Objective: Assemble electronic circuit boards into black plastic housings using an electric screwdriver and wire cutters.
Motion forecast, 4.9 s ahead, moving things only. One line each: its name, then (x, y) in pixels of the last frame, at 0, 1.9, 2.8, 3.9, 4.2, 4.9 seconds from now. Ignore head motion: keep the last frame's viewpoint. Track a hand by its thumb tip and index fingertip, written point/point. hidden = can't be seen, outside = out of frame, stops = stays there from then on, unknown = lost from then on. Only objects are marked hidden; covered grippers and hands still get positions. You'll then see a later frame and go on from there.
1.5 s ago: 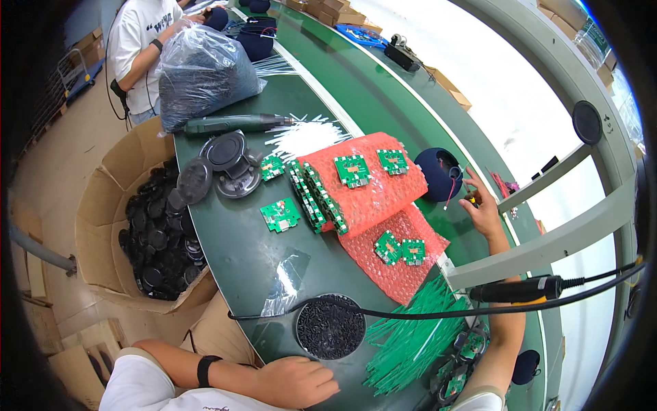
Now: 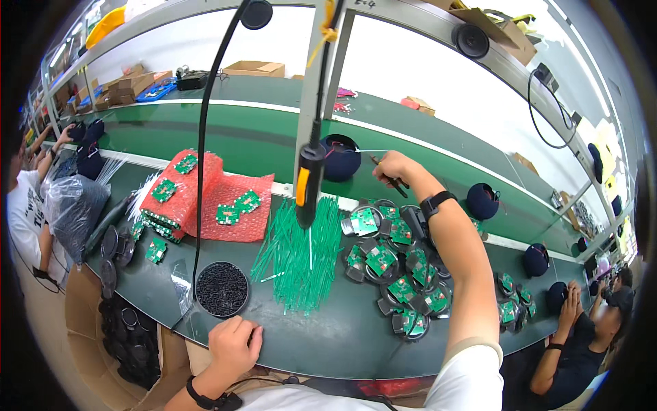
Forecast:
yellow and black wire cutters: (390, 177) (411, 179) (308, 227) (275, 252) stops
black and orange electric screwdriver: (308, 185) (308, 185) (338, 238) (292, 163) (291, 189) (309, 229)
green circuit board: (156, 251) (156, 251) (156, 251) (164, 239) (204, 311) (269, 335)
left hand: (259, 330)/(254, 332) (260, 331)/(255, 333) (267, 328)/(258, 329) (170, 251)/(158, 241) (212, 326)/(203, 299) (105, 283)/(98, 271)
right hand: (374, 174)/(378, 177) (419, 189)/(421, 183) (321, 240)/(321, 230) (304, 216)/(322, 169) (301, 205)/(304, 183) (282, 350)/(270, 325)

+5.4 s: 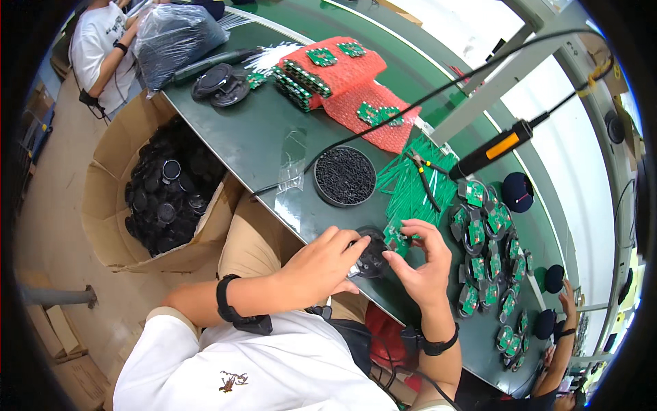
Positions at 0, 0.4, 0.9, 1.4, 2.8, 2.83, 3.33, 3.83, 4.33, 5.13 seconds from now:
black and orange electric screwdriver: (493, 149) (493, 149) (493, 149) (493, 149) (493, 149) (493, 149) (493, 149) (493, 149) (493, 149) (475, 170)
green circuit board: (397, 238) (370, 251) hidden hidden (364, 250) (363, 250) (361, 251) (363, 251) (368, 249) (369, 249)
left hand: (353, 284)/(370, 239) (350, 283)/(359, 239) (359, 262)/(366, 239) (364, 254)/(372, 234) (348, 291)/(359, 255) (347, 291)/(359, 255) (346, 291)/(358, 255) (347, 291)/(359, 256) (359, 278)/(369, 249) (357, 172)/(353, 166)
right hand: (386, 254)/(407, 228) (364, 273)/(378, 245) (372, 266)/(374, 240) (375, 258)/(377, 239) (376, 263)/(376, 239) (374, 262)/(375, 239) (370, 263)/(373, 242) (370, 263)/(375, 245) (378, 256)/(383, 240) (455, 178)/(463, 154)

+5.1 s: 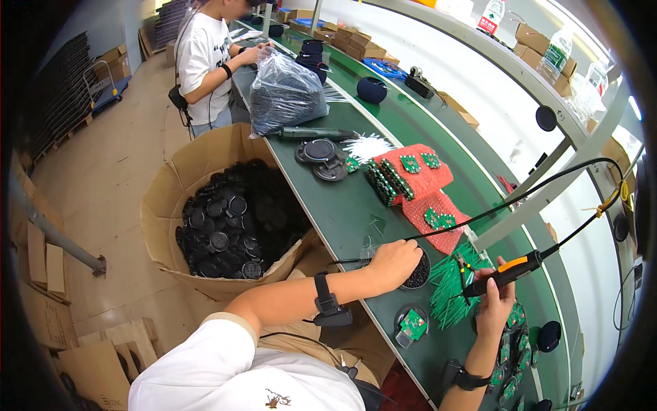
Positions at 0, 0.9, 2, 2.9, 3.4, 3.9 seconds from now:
black and orange electric screwdriver: (504, 273) (497, 295) (491, 295) (483, 288) (480, 287) (502, 284)
left hand: (413, 263)/(411, 258) (408, 305)/(411, 300) (408, 320)/(415, 311) (407, 324)/(417, 308) (408, 323)/(417, 308) (390, 346)/(425, 306)
right hand: (487, 278)/(496, 260) (531, 304)/(487, 271) (489, 302)/(476, 278) (473, 291)/(467, 276) (467, 290)/(460, 280) (480, 283)/(487, 269)

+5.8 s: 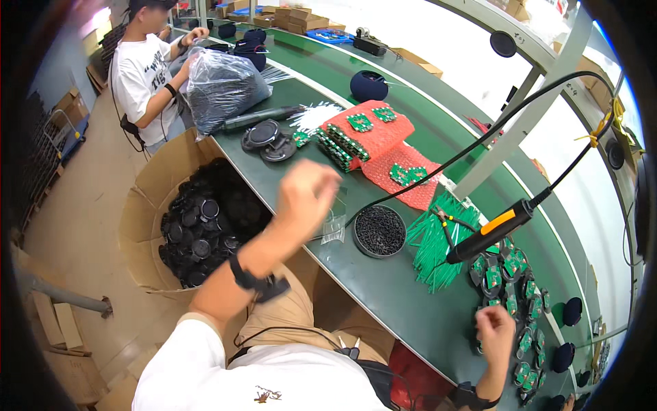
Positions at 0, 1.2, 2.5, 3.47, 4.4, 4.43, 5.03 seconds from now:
green circuit board: (359, 122) (359, 122) (358, 121) (422, 299) (414, 302) (413, 303) (411, 295)
round black plastic housing: (262, 134) (267, 125) (402, 306) (402, 312) (404, 312) (404, 312) (409, 305)
left hand: (331, 187)/(331, 180) (269, 132)/(250, 120) (356, 134)/(350, 111) (391, 337)/(414, 276) (390, 332)/(411, 287) (388, 332)/(412, 288) (396, 318)/(410, 298)
right hand: (481, 315)/(482, 316) (405, 309)/(405, 307) (388, 332)/(406, 315) (433, 301)/(437, 287) (428, 297)/(426, 291) (426, 298)/(424, 292) (416, 323)/(418, 303)

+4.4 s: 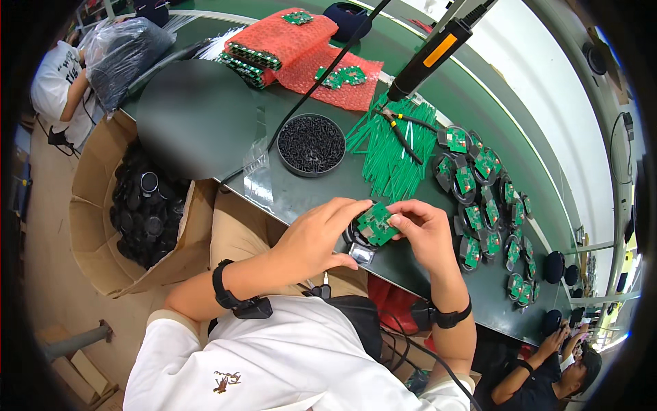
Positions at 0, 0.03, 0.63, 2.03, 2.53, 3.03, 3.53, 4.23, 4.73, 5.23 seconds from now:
green circuit board: (376, 224) (374, 225) (371, 216) (372, 226) (367, 230) (362, 235) (357, 239) (358, 233) (363, 227) (360, 225)
round black plastic housing: (363, 238) (363, 239) (369, 229) (375, 232) (377, 231) (374, 227) (357, 237) (358, 231) (362, 226) (363, 227)
left hand: (355, 264)/(367, 205) (354, 265)/(368, 206) (358, 247)/(369, 219) (355, 230)/(372, 214) (352, 228)/(371, 213) (355, 227)/(368, 211) (344, 282)/(351, 245) (351, 274)/(354, 241) (355, 265)/(360, 231) (354, 262)/(357, 231)
right hand: (392, 215)/(389, 208) (390, 216)/(386, 209) (384, 248)/(381, 224) (378, 242)/(378, 219) (376, 239)/(378, 218) (379, 236)/(380, 215) (369, 257)/(377, 235) (365, 245)/(373, 219) (369, 239)/(375, 216) (389, 139)/(405, 135)

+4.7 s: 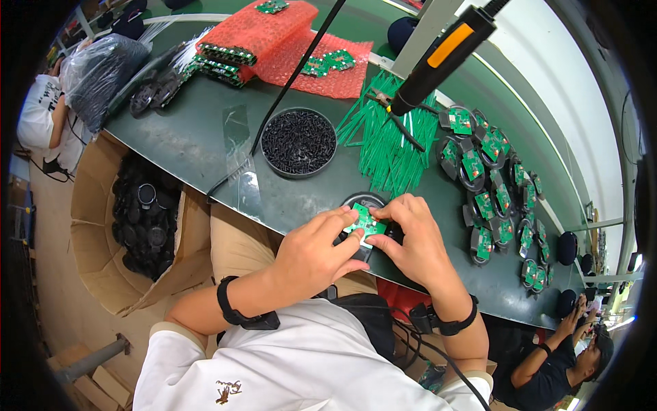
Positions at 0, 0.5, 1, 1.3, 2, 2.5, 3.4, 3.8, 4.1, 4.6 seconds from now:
yellow and black wire cutters: (394, 113) (393, 106) (477, 73) (496, 77) (482, 86) (489, 90) (497, 98) (503, 100) (505, 100) (511, 109)
green circuit board: (364, 225) (364, 225) (363, 227) (360, 228) (351, 232) stops
round black plastic housing: (362, 226) (364, 228) (362, 228) (358, 228) (352, 231) stops
left hand: (358, 269)/(360, 233) (357, 265)/(357, 233) (353, 265)/(353, 233) (347, 267)/(349, 235) (345, 275)/(344, 237) (343, 272)/(343, 238) stops
right hand: (371, 239)/(376, 214) (386, 126)/(404, 119) (476, 74)/(464, 77) (490, 71)/(485, 74) (472, 86)/(468, 87) (477, 89)/(473, 91) (485, 94)/(488, 103) (490, 100)/(495, 108) (495, 105)/(501, 105) (500, 110)/(503, 117)

